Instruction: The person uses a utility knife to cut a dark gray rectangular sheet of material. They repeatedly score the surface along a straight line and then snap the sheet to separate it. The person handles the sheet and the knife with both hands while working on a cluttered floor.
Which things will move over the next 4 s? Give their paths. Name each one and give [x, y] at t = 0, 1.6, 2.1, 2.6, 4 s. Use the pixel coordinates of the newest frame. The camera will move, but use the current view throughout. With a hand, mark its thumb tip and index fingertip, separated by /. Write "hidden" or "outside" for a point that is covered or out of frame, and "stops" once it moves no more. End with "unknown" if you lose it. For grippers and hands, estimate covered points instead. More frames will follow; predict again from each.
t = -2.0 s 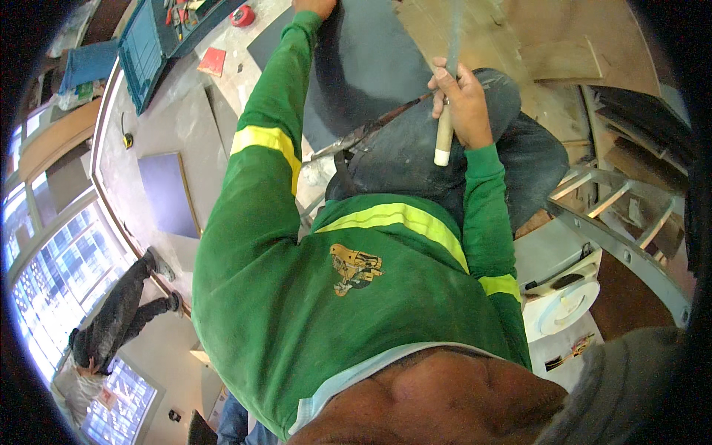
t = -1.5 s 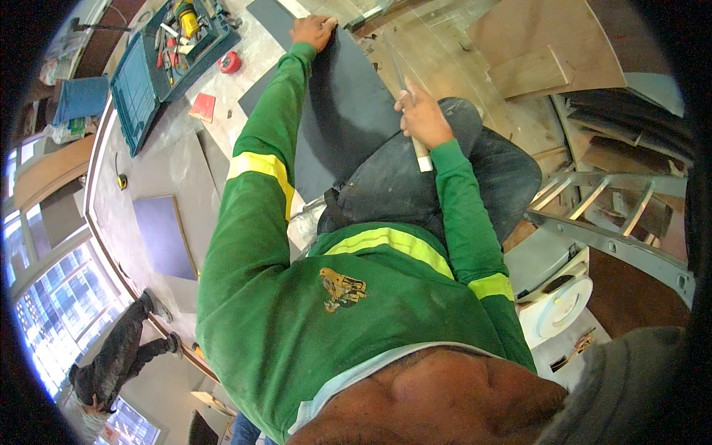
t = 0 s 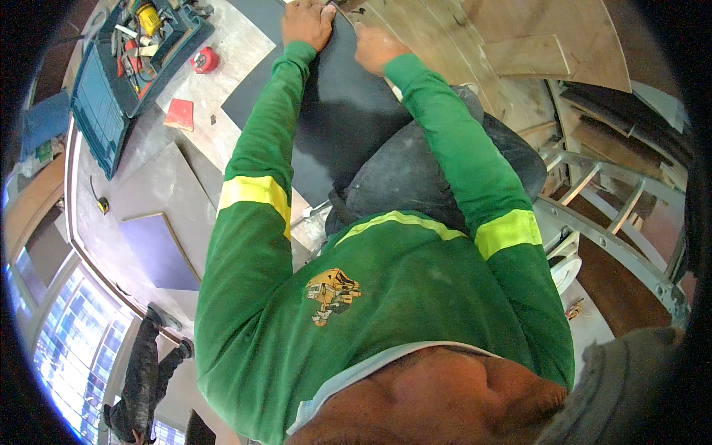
metal file-like blade with cream handle: [360, 37] [355, 33] [362, 40] [373, 52] [377, 57]
right hand: [363, 45]/[360, 29] [355, 41]/[359, 33] [365, 50]/[365, 40] [373, 59]/[373, 49] [380, 65]/[376, 54]

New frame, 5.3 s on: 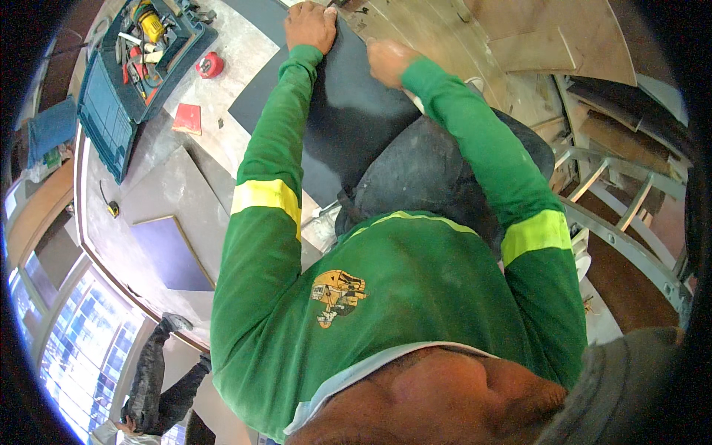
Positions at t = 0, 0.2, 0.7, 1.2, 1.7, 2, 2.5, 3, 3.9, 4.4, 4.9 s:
metal file-like blade with cream handle: [374, 51] [376, 54] [373, 49] [377, 49] [391, 72] [383, 64] [391, 75] [400, 82] [409, 91] [416, 88] [424, 83]
large dark gray rectangular sheet: [327, 106] [324, 107] [326, 105] [324, 103] [328, 106] [325, 104] [330, 104] [329, 101] [331, 98] [328, 98] [308, 72]
left hand: [334, 10]/[327, 7] [328, 8]/[321, 8] [330, 5]/[324, 5] [333, 7]/[325, 4] [329, 13]/[323, 13] [328, 4]/[322, 5] [327, 6]/[320, 5] [331, 7]/[324, 5] [325, 7]/[319, 5] [314, 5]/[299, 2] [271, 2]/[252, 9]
right hand: [377, 61]/[376, 50] [373, 65]/[376, 55] [370, 59]/[373, 50] [373, 60]/[373, 47] [393, 76]/[387, 61] [384, 69]/[384, 58] [393, 78]/[392, 65] [402, 91]/[398, 73] [409, 95]/[409, 82] [419, 98]/[418, 90] [426, 89]/[423, 73]

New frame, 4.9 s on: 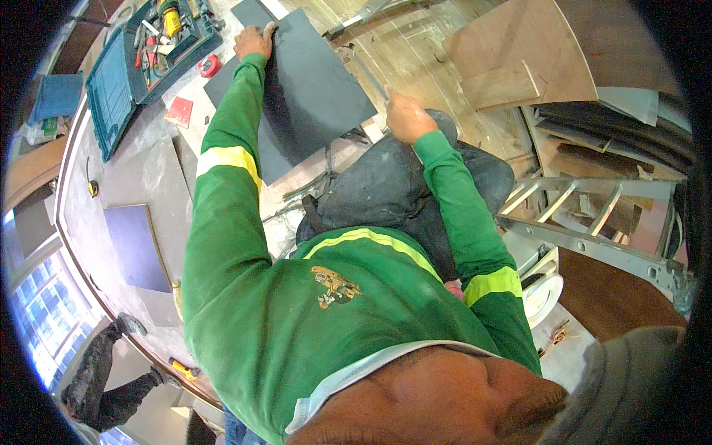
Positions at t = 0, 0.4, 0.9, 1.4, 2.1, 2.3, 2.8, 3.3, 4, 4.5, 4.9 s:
metal file-like blade with cream handle: [389, 100] [375, 99] [376, 98] [377, 103] [383, 111] [383, 112] [388, 120] [380, 107] [421, 89] [363, 82] [366, 71]
left hand: [275, 23]/[259, 27] [319, 74]/[289, 51] stops
right hand: [390, 105]/[390, 92] [377, 109]/[378, 94] [376, 103]/[375, 90] [380, 110]/[382, 98] [384, 119]/[386, 106] [386, 118]/[387, 105] [390, 126]/[391, 118] [381, 112]/[382, 108] [419, 91]/[419, 79] [368, 96]/[364, 76] [370, 84]/[364, 69]

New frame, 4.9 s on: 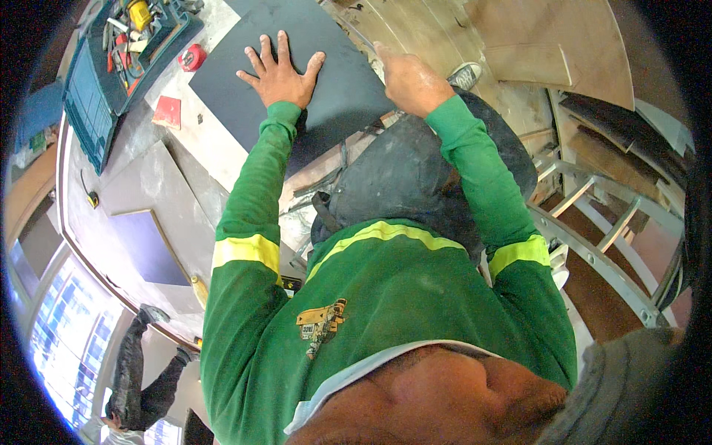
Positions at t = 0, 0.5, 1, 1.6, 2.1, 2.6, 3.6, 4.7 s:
metal file-like blade with cream handle: [384, 56] [362, 51] [359, 42] [417, 89] [426, 51] [343, 17] [305, 16] [312, 15]
large dark gray rectangular sheet: [291, 82] [296, 79] [293, 79] [297, 84] [304, 86] [306, 89] [313, 92] [305, 92]
left hand: [323, 57]/[282, 33] [323, 59]/[284, 35] [320, 59]/[282, 35] [310, 41]/[273, 20] [301, 12]/[270, 7] outside outside outside
right hand: [390, 73]/[382, 52] [367, 69]/[364, 53] [364, 59]/[360, 38] [410, 95]/[408, 70] [419, 57]/[425, 43] [352, 32]/[349, 13] [324, 23]/[316, 18] [327, 28]/[319, 22]

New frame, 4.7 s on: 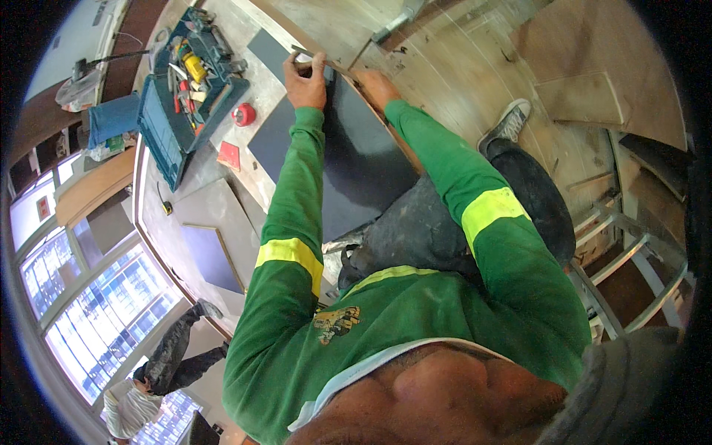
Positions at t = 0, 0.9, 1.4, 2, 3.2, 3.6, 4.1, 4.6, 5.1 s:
metal file-like blade with cream handle: [343, 71] [336, 67] [333, 66] [328, 65] [362, 77] [351, 72] [351, 73] [373, 85] [385, 83]
left hand: [321, 57]/[298, 56] [315, 54]/[300, 55] [313, 55]/[298, 57] [305, 57]/[295, 56] [309, 58]/[299, 56] [329, 58]/[302, 55] [317, 57]/[302, 57] [296, 65]/[298, 57] [291, 63]/[295, 54]
right hand: [358, 83]/[352, 77] [356, 77]/[354, 73] [348, 74]/[349, 71] [348, 74]/[343, 68] [369, 82]/[363, 71] [362, 85]/[356, 76] [361, 88]/[358, 82] [373, 88]/[369, 80] [380, 88]/[377, 78]

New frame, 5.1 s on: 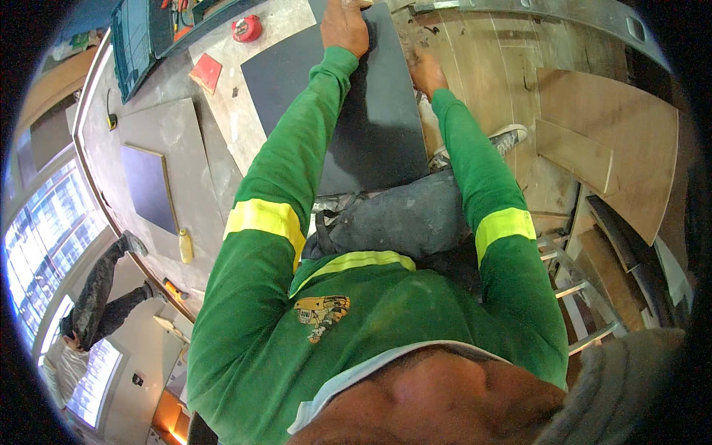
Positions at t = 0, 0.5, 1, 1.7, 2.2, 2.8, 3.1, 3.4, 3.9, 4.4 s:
metal file-like blade with cream handle: [412, 53] [443, 54] [424, 79] [452, 186] [476, 155] [475, 168] [468, 144] [472, 161] [466, 141] [472, 148]
large dark gray rectangular sheet: [339, 106] [343, 107] [353, 106] [354, 112] [351, 98] stops
left hand: outside outside outside [398, 2]/outside [420, 55]/[416, 28] [349, 48]/[310, 16] unknown
right hand: [405, 57]/[405, 45] [426, 58]/[432, 51] [420, 96]/[425, 86] [446, 196]/[450, 188] [475, 177]/[481, 149] [477, 192]/[481, 163] [469, 167]/[472, 137] [470, 176]/[475, 146] [468, 165]/[473, 141] [474, 168]/[477, 142]

